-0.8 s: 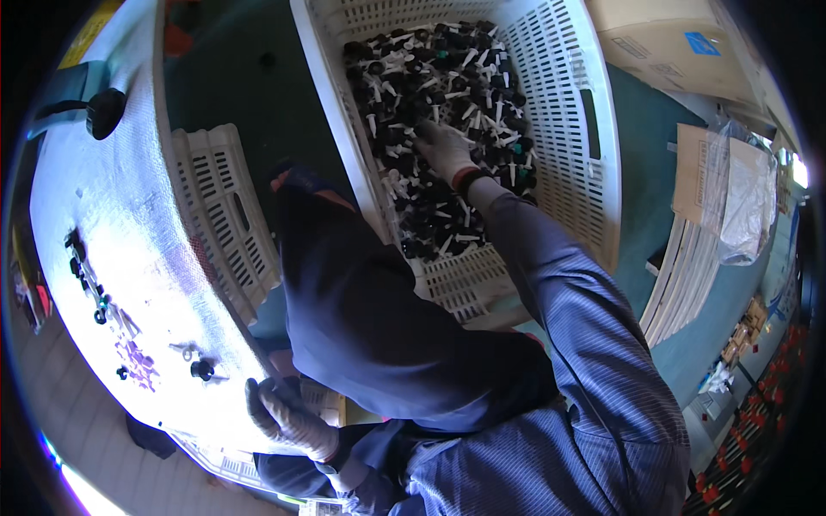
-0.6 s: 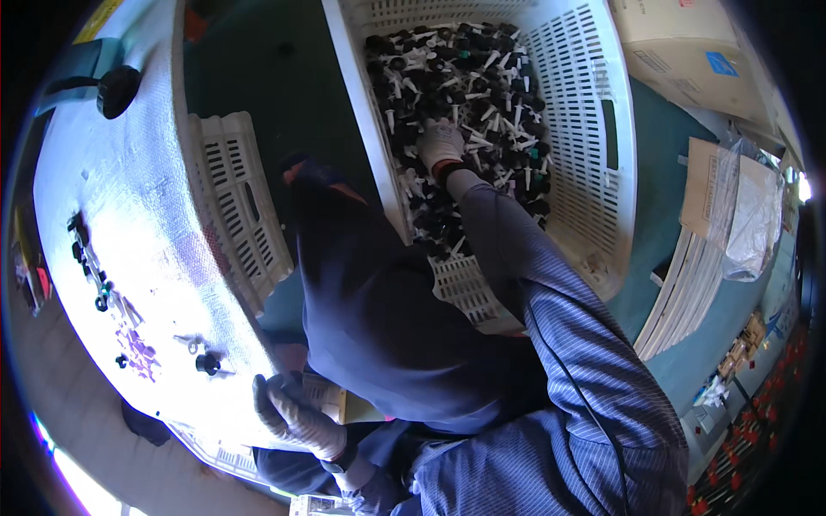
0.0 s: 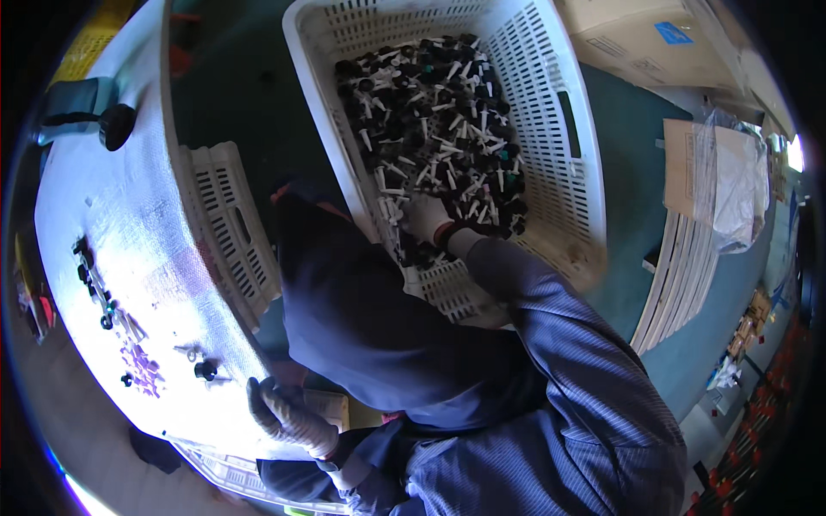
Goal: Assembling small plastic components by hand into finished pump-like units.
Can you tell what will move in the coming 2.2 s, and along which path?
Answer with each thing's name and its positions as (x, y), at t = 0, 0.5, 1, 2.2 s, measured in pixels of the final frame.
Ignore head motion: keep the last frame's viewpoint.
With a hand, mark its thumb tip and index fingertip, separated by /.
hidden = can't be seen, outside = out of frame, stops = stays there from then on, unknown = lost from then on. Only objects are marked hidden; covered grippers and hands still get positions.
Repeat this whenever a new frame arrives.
right hand: (406, 221)/(409, 212) (436, 213)/(440, 206) (502, 179)/(510, 173) (496, 189)/(498, 187)

